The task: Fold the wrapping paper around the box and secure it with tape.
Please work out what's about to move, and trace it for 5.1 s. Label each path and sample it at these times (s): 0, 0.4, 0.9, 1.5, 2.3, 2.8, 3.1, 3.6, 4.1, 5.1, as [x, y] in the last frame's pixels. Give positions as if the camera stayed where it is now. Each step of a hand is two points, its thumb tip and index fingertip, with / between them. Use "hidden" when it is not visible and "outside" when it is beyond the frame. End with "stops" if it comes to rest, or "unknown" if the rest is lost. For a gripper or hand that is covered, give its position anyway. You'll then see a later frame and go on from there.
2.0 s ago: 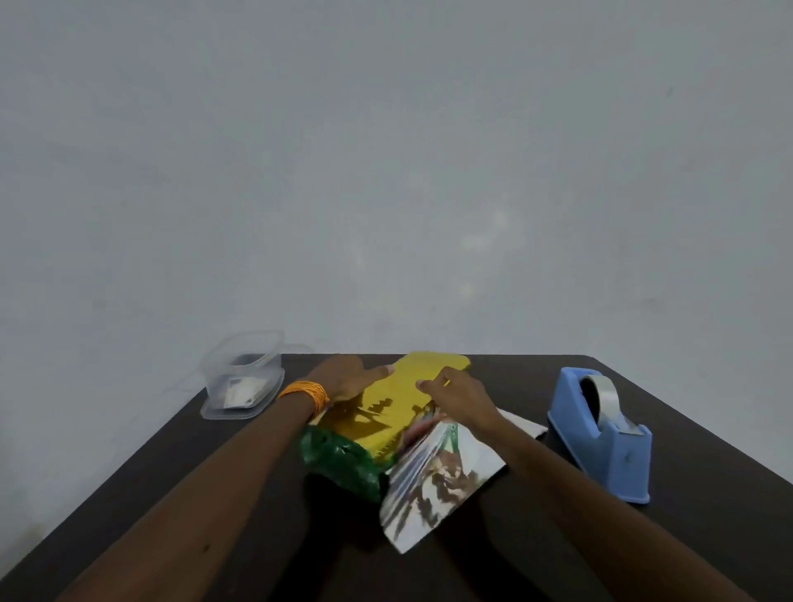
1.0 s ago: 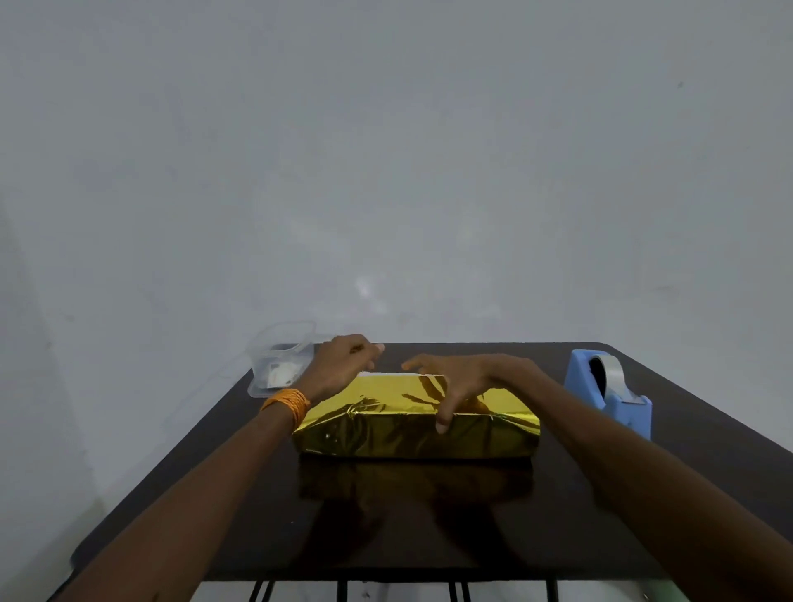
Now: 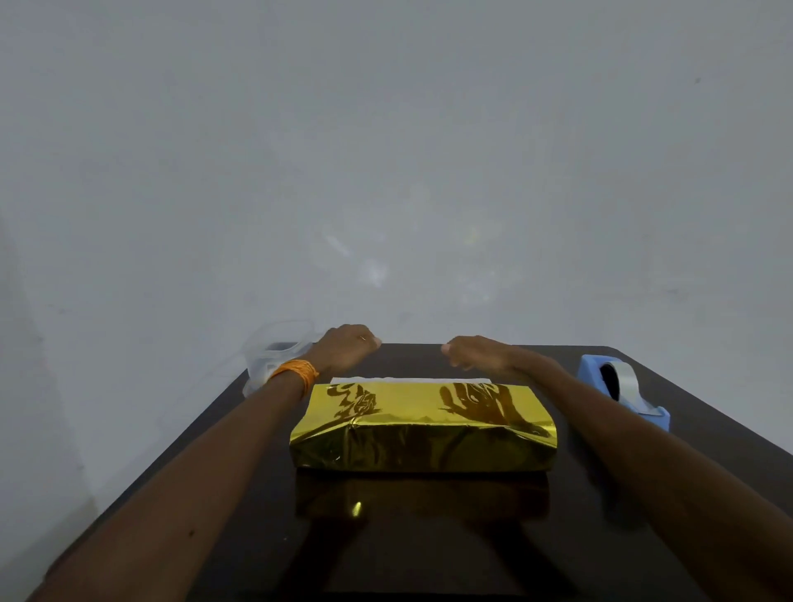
left hand: [379, 338]/[375, 343] [358, 376]/[364, 363] [352, 380]/[357, 368] [340, 348]/[341, 337] [275, 391]/[294, 394] [417, 443]/[409, 395] [418, 432]/[411, 397] [393, 436]/[364, 416] [455, 364]/[441, 386] [648, 437]/[617, 427]
right hand: [445, 351]/[446, 354] [462, 382]/[452, 366] [463, 381]/[460, 377] [487, 341]/[476, 343] [523, 392]/[503, 406] [432, 441]/[429, 401] [435, 430]/[431, 401] [438, 432]/[436, 403] [515, 370]/[513, 373] [637, 408]/[651, 412]

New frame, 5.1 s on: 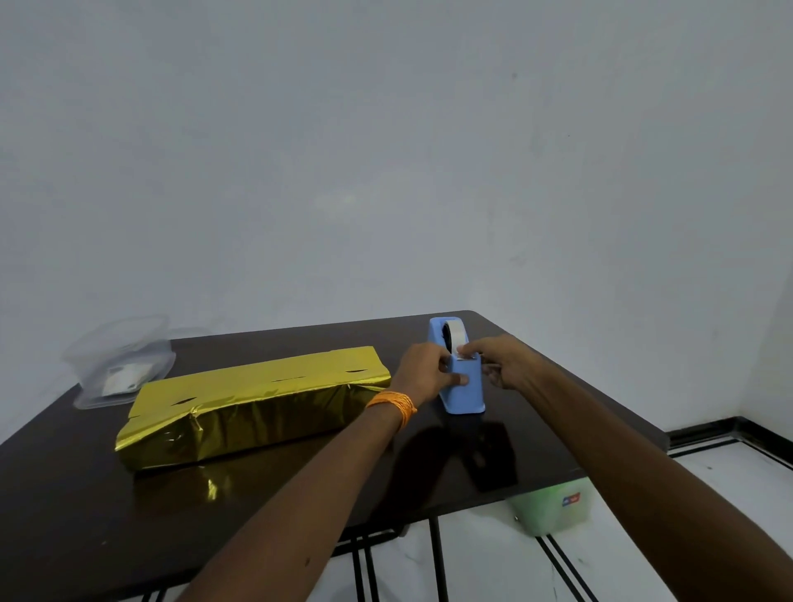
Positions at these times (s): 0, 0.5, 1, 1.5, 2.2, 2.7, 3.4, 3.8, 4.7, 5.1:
piece of clear tape: hidden [462, 345] [466, 369] [412, 323] [274, 339] [275, 352] [276, 355] [272, 369] [289, 379] [283, 383]
left hand: [467, 379]/[444, 375] [468, 378]/[448, 373] [468, 380]/[446, 376] [348, 336]/[367, 329] [261, 360]/[263, 361] [262, 382]/[258, 383] [262, 383]/[256, 385] [262, 383]/[257, 386] [262, 382]/[259, 384] [267, 370]/[251, 391]
right hand: [460, 356]/[468, 358] [460, 339]/[468, 349] [472, 377]/[477, 390] [399, 340]/[402, 319] [289, 406]/[277, 333] [286, 405]/[277, 346] [278, 357]/[259, 331] [264, 371]/[253, 346] [280, 379]/[281, 348] [276, 379]/[287, 354]

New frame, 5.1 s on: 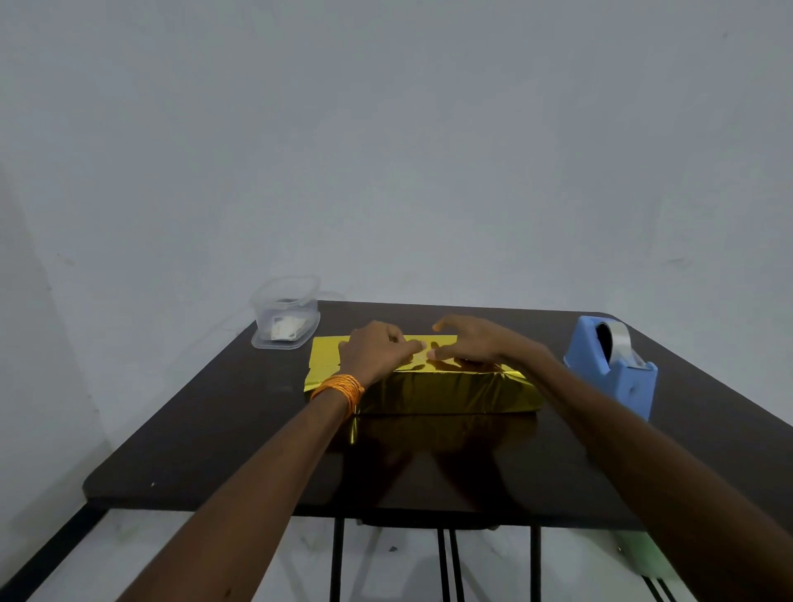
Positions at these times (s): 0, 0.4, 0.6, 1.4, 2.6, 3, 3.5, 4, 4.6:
piece of clear tape: hidden hidden hidden hidden [637, 367] [651, 410] [530, 359] [486, 335] [473, 355]
left hand: [424, 342]/[407, 359] [426, 359]/[410, 360] [421, 359]/[410, 360] [497, 335]/[498, 337] [629, 378]/[612, 366] [617, 377]/[607, 367] [459, 324]/[460, 319] [461, 345]/[454, 346] [460, 346]/[456, 347]
right hand: [428, 352]/[433, 329] [445, 347]/[440, 329] [438, 353]/[436, 327] [647, 350]/[664, 368] [641, 378]/[642, 392] [648, 413]/[671, 436] [528, 363]/[522, 327] [481, 334]/[470, 313] [470, 354]/[453, 329]

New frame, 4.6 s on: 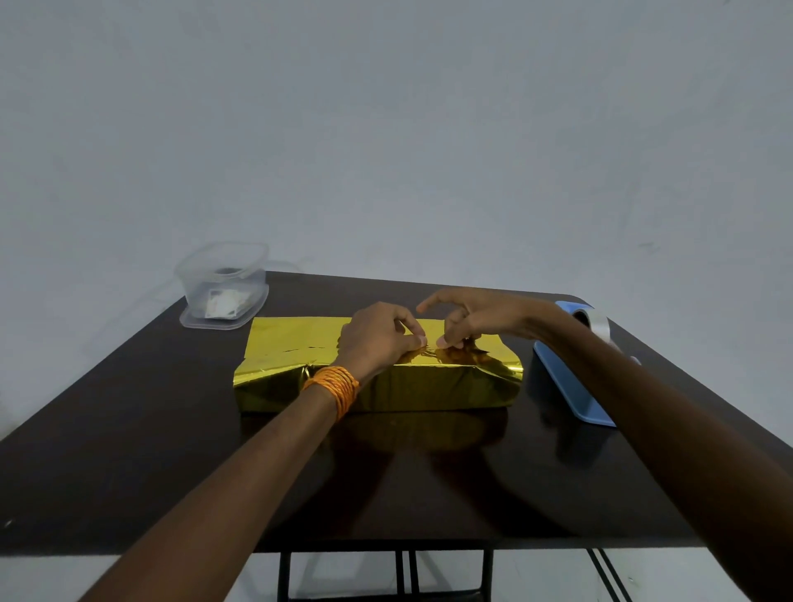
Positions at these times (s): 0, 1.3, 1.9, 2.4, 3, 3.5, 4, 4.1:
piece of clear tape: hidden hidden hidden hidden hidden [627, 364] [632, 411] [639, 399]
left hand: [427, 334]/[422, 334] [434, 331]/[418, 335] [434, 339]/[419, 335] [529, 336]/[518, 337] [619, 382]/[593, 364] [621, 381]/[595, 368] [614, 382]/[592, 359] [600, 387]/[588, 359]
right hand: [437, 343]/[419, 312] [469, 326]/[481, 312] [510, 336]/[515, 327] [614, 343]/[616, 368] [620, 338]/[621, 355] [627, 366]/[632, 390] [631, 409]/[655, 434] [641, 402]/[651, 422]

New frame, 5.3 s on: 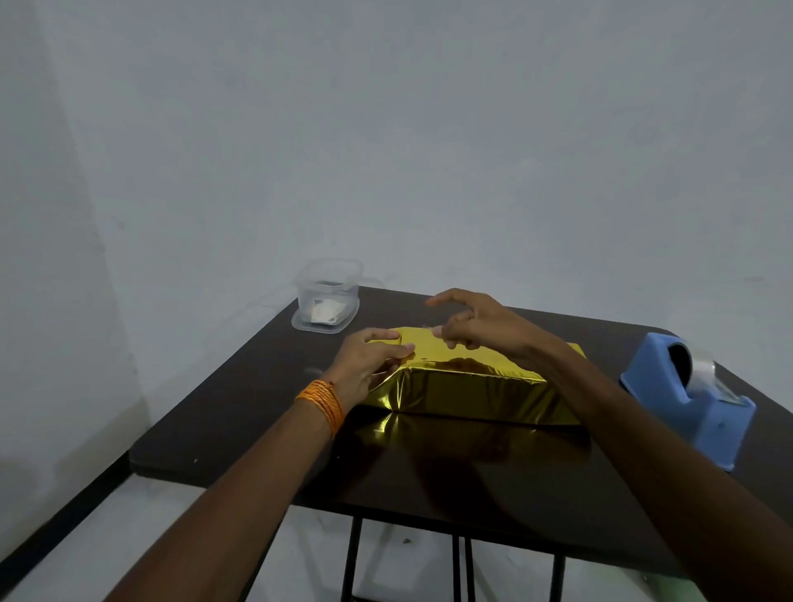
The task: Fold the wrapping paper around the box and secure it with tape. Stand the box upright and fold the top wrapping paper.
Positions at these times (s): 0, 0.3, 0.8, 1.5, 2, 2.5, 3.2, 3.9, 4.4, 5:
box wrapped in gold foil paper: [471, 377] [471, 377] [471, 377] [471, 377] [471, 377] [471, 377] [490, 374] [474, 383] [521, 309] [517, 318]
piece of clear tape: [437, 331] [428, 338] [426, 349] [431, 348] hidden hidden hidden hidden hidden hidden
left hand: [414, 350]/[402, 337] [413, 348]/[403, 335] [413, 346]/[405, 334] [425, 340]/[405, 333] [416, 352]/[407, 335] [412, 348]/[404, 333] [410, 306]/[404, 296] [448, 322]/[461, 354] [453, 243]/[464, 297] [515, 303]/[467, 263]
right hand: [434, 330]/[428, 303] [422, 336]/[413, 312] [424, 347]/[416, 317] [432, 342]/[442, 322] [434, 342]/[442, 320] [432, 339]/[444, 319] [486, 350]/[491, 349] [519, 415]/[511, 352] [554, 297]/[536, 300] [573, 271]/[572, 281]

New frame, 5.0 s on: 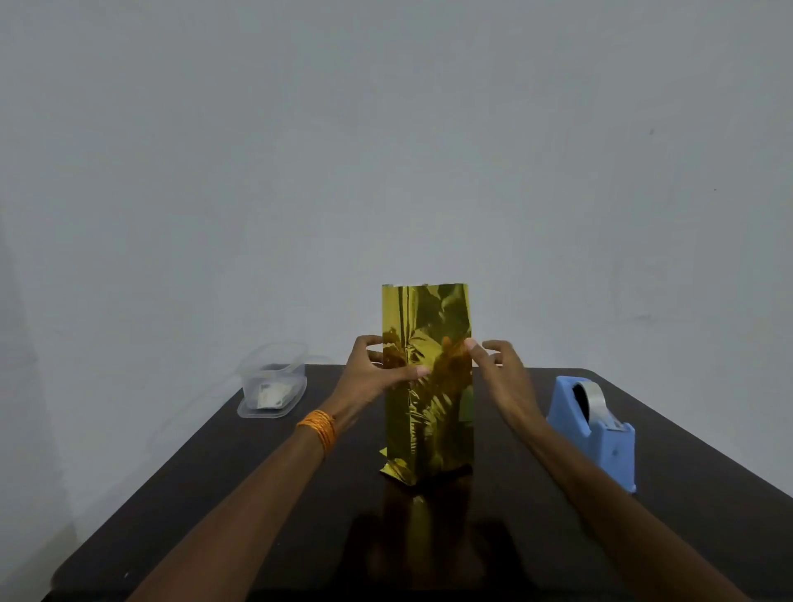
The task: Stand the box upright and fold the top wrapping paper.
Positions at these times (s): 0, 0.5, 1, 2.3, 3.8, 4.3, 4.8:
piece of clear tape: hidden hidden hidden hidden [618, 431] [635, 459] [554, 353]
left hand: [426, 372]/[388, 339] [427, 403]/[419, 354] [405, 353]/[358, 321] [531, 367]/[520, 379] [615, 454]/[590, 443] [613, 456]/[589, 437] [529, 316]/[537, 306]
right hand: [468, 339]/[477, 345] [421, 362]/[461, 333] [457, 368]/[464, 337] [566, 375]/[562, 371] [619, 435]/[623, 448] [637, 458]/[658, 480] [553, 348]/[545, 342]

